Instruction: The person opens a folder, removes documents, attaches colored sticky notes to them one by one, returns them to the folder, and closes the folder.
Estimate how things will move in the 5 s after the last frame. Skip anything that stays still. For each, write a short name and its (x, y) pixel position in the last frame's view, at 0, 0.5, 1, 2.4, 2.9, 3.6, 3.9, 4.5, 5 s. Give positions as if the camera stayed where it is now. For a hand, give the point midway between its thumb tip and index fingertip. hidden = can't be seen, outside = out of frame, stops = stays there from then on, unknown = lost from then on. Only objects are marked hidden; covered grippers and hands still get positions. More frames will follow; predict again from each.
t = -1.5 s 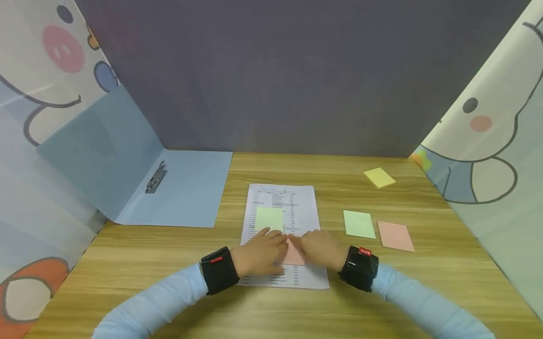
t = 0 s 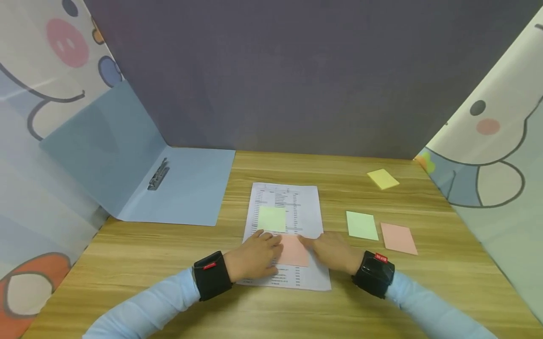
left hand: (280, 265) (279, 264) (279, 265) (289, 284) (287, 278) (284, 269) (269, 237) (173, 154) (144, 171)
right hand: (304, 247) (307, 247) (312, 247) (329, 258) (321, 263) (325, 271) stops

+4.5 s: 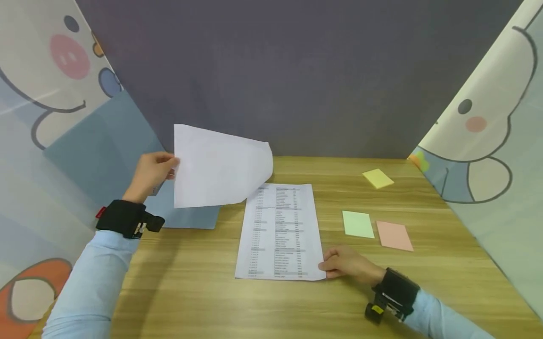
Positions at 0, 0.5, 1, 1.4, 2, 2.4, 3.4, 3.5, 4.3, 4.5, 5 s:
stapled printed document: (281, 230) (280, 229) (275, 232) (272, 231) (274, 232) (270, 230) (264, 226) (264, 226) (255, 209) stops
yellow sticky note pad: (378, 179) (378, 179) (378, 179) (378, 179) (378, 179) (378, 179) (378, 179) (378, 179) (378, 179) (368, 175) (366, 175)
left hand: (171, 159) (144, 177) (144, 194) (146, 197) (146, 197) (145, 199) (142, 202) (142, 203) (183, 199) (204, 212) (230, 241)
right hand: (322, 271) (321, 272) (320, 272) (318, 273) (317, 271) (315, 273) (315, 274) (316, 273) (353, 204) (375, 185) (375, 186)

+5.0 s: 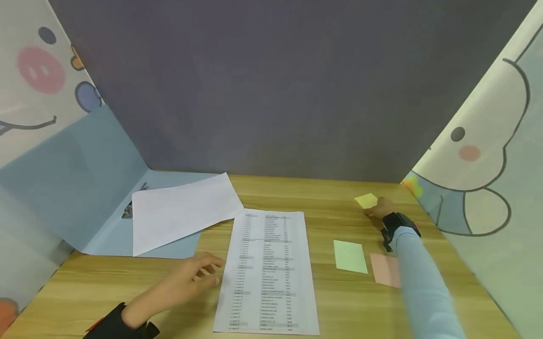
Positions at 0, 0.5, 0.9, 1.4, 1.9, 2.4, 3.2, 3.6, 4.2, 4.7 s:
yellow sticky note pad: (367, 201) (362, 199) (310, 239) (276, 266) (264, 279) (264, 291) (269, 283) (272, 281) (268, 283) (271, 289)
left hand: (218, 278) (239, 275) (260, 259) (267, 265) (258, 262) (262, 269) (275, 303) (271, 293) (265, 279) (266, 282)
right hand: (375, 212) (371, 206) (321, 243) (284, 269) (279, 251) (269, 255) (273, 247) (276, 246) (273, 271) (275, 270)

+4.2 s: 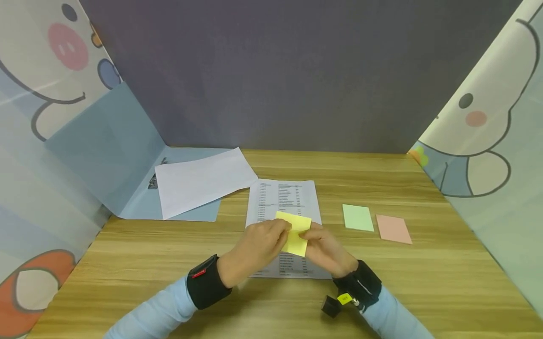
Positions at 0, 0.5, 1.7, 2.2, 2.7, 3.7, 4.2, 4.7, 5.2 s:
yellow sticky note pad: (294, 234) (294, 240) (293, 247) (295, 250) (297, 225) (381, 190) (379, 195) stops
single yellow sticky note: hidden (295, 226) (291, 230) (291, 231) (299, 240) (286, 240) (285, 237) (288, 236) (288, 223)
left hand: (287, 235) (289, 236) (281, 243) (281, 245) (289, 250) (282, 252) (282, 249) (284, 249) (279, 225)
right hand: (293, 230) (294, 230) (290, 230) (290, 232) (294, 230) (394, 190) (393, 195) (390, 199) (346, 199)

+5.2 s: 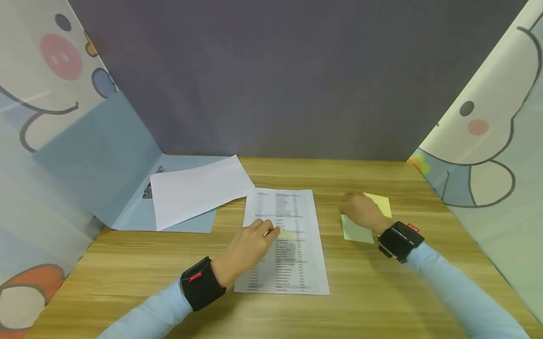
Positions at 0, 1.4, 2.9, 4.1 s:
single yellow sticky note: (284, 234) (278, 222) (281, 226) (275, 225)
left hand: (274, 236) (271, 237) (277, 234) (265, 229)
right hand: (344, 209) (303, 257) (280, 233) (280, 233)

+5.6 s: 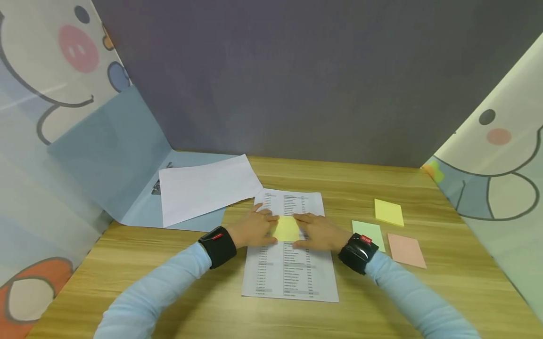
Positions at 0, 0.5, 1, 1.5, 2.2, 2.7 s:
left hand: (275, 238) (268, 238) (191, 183) (155, 191) (157, 189) (190, 159)
right hand: (292, 236) (294, 237) (296, 239) (297, 236) (316, 253) (316, 254)

